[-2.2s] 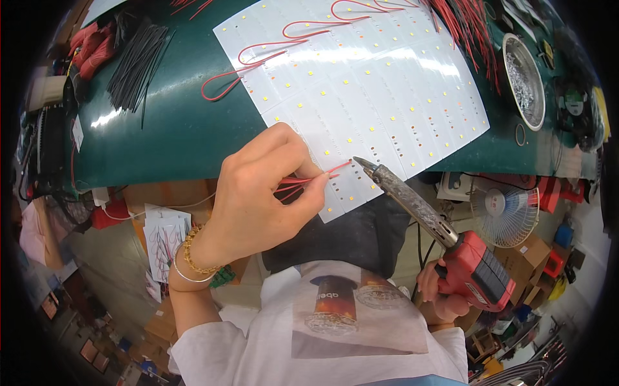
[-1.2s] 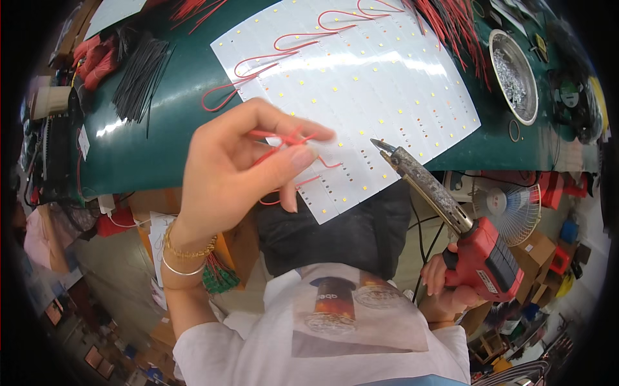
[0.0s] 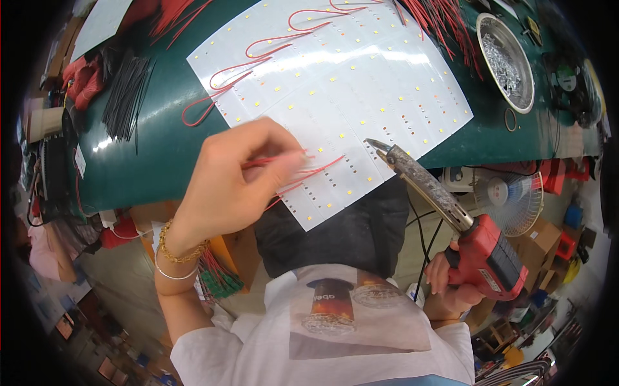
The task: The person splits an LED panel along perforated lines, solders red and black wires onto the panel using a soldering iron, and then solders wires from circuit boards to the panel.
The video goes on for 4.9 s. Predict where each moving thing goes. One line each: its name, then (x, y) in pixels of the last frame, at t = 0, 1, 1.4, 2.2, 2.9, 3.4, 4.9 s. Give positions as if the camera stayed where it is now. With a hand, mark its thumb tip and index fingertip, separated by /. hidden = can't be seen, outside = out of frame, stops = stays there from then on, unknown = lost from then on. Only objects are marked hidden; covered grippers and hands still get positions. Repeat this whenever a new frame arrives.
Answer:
red soldering gun: (469, 230) (466, 230) (466, 227) (503, 225) (560, 214) (469, 214) (479, 212)
bunch of red wires: (271, 162) (325, 160) (324, 159) (322, 157) (323, 121) (325, 133) (357, 127)
left hand: (290, 160)/(290, 154) (342, 150)/(333, 153) unknown
right hand: (478, 306)/(453, 228) (471, 303)/(443, 237) (469, 303)/(441, 243) (474, 302)/(484, 227) (545, 288)/(545, 219) (482, 285)/(449, 228) (494, 288)/(463, 219)

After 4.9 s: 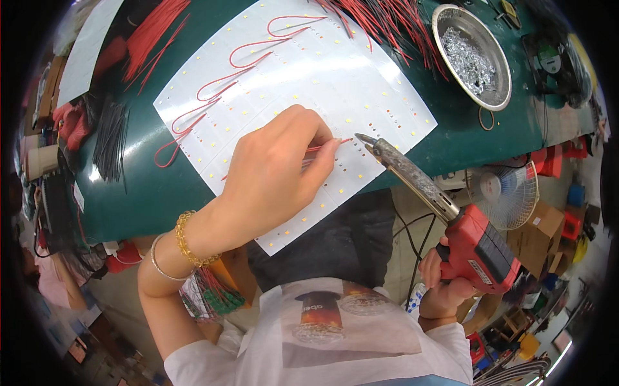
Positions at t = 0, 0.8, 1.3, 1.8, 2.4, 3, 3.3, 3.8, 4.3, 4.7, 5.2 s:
red soldering gun: (458, 219) (451, 219) (462, 220) (549, 155) (477, 206) (470, 213) (476, 209) (458, 204) (478, 202) (472, 200) (478, 200)
bunch of red wires: (312, 152) (315, 153) (318, 151) (287, 148) (311, 138) (315, 145) (312, 147) (273, 140) (347, 116) (355, 121) (353, 119)
left hand: (331, 145)/(321, 143) (330, 146)/(321, 144) (334, 144)/(323, 143) (293, 150)/(283, 146) (328, 140)/(321, 136) (324, 146)/(319, 141) (322, 145)/(318, 141) (287, 121)/(287, 125) (363, 114)/(359, 112) stops
right hand: (476, 299)/(443, 227) (459, 292)/(433, 230) (465, 289)/(439, 226) (543, 210)/(533, 167) (491, 283)/(460, 219) (476, 283)/(450, 223) (487, 284)/(458, 218) (473, 274)/(445, 219) (489, 275)/(461, 214) stops

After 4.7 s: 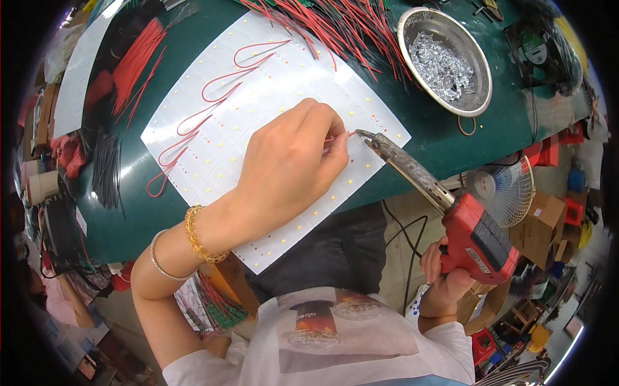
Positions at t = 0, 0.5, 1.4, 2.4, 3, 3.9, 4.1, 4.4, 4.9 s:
red soldering gun: (456, 207) (462, 208) (463, 194) (482, 182) (458, 185) (375, 183) (350, 201) (331, 215) (343, 219)
white LED panel: (273, 131) (273, 131) (273, 131) (259, 142) (248, 143) stops
bunch of red wires: (329, 141) (326, 140) (337, 125) (266, 207) stops
bunch of black wires: hidden hidden hidden hidden (111, 153) (140, 202) (164, 203) (173, 213) (173, 212)
left hand: (335, 138)/(330, 134) (333, 138)/(328, 132) (343, 125)/(338, 120) (220, 145)/(206, 132) (115, 159)/(112, 157) (143, 188)/(141, 190) (167, 203)/(163, 208) (175, 212)/(169, 215) (176, 211)/(168, 216)
right hand: (472, 282)/(441, 225) (474, 282)/(442, 221) (476, 268)/(447, 216) (487, 257)/(465, 191) (455, 276)/(443, 197) (377, 311)/(370, 198) (380, 316)/(336, 216) (353, 321)/(331, 232) (365, 326)/(333, 230)

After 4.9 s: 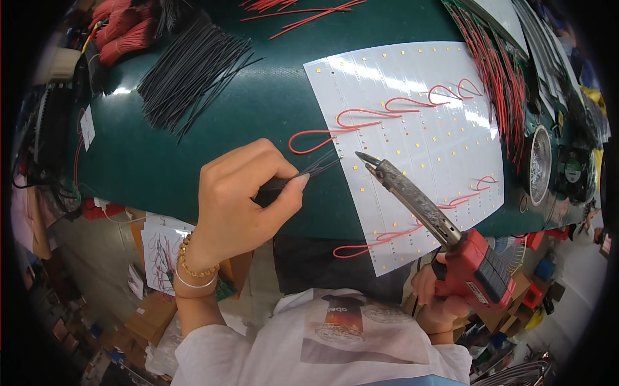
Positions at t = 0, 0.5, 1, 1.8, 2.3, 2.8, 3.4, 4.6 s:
red soldering gun: (458, 244) (468, 233) (461, 236) (466, 233) (470, 232) (470, 228) (481, 234) (461, 227)
bunch of black wires: (292, 178) (244, 163) (313, 173) (313, 171) (344, 172) (346, 170) (346, 172) (359, 152)
left hand: (296, 178)/(284, 180) (282, 167)/(272, 154) (320, 182)/(312, 178) (319, 180)/(311, 178) (347, 170)/(339, 176) (351, 171)/(343, 175) (349, 169)/(343, 175) (365, 161)/(359, 161)
right hand: (462, 325)/(434, 248) (474, 311)/(445, 239) (470, 313)/(441, 239) (471, 308)/(443, 237) (479, 310)/(447, 241) (478, 303)/(446, 241) (477, 304)/(452, 239) (450, 281)/(450, 241)

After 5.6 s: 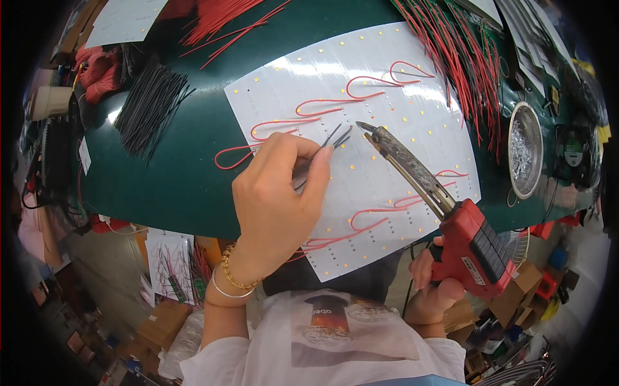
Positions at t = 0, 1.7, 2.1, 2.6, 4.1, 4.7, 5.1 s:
red soldering gun: (454, 214) (460, 207) (472, 214) (476, 226) (483, 216) (470, 204) (487, 214)
bunch of black wires: (317, 154) (328, 136) (325, 133) (300, 137) (329, 118) (349, 132) (351, 132)
left hand: (322, 153)/(312, 159) (343, 148)/(331, 146) (340, 146)/(328, 145) (305, 150)/(291, 150) (350, 125)/(343, 124) (361, 143)/(351, 141) (360, 141)/(351, 142)
right hand: (460, 296)/(434, 230) (467, 285)/(445, 228) (474, 290)/(451, 225) (476, 298)/(455, 234) (486, 289)/(461, 226) (479, 279)/(457, 224) (489, 284)/(465, 225)

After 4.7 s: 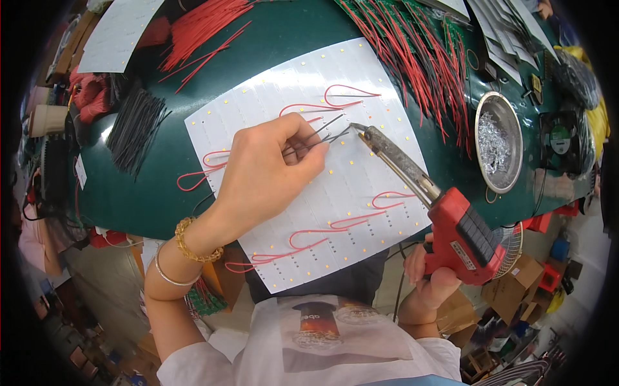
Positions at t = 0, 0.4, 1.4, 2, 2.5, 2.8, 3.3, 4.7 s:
red soldering gun: (440, 203) (459, 212) (449, 201) (467, 213) (479, 204) (483, 200) (467, 192) (414, 303)
bunch of black wires: (308, 142) (308, 142) (343, 133) (326, 134) (355, 89) (372, 119) (371, 117) (262, 274)
left hand: (319, 151)/(310, 150) (318, 149)/(310, 151) (351, 133)/(338, 136) (336, 133)/(325, 131) (371, 106)/(375, 100) (365, 122)/(368, 119) (373, 126)/(361, 124) (257, 275)/(248, 278)
right hand: (452, 279)/(431, 224) (464, 284)/(439, 225) (455, 273)/(438, 223) (472, 285)/(450, 222) (485, 276)/(455, 218) (489, 273)/(458, 214) (474, 268)/(450, 214) (410, 360)/(390, 321)

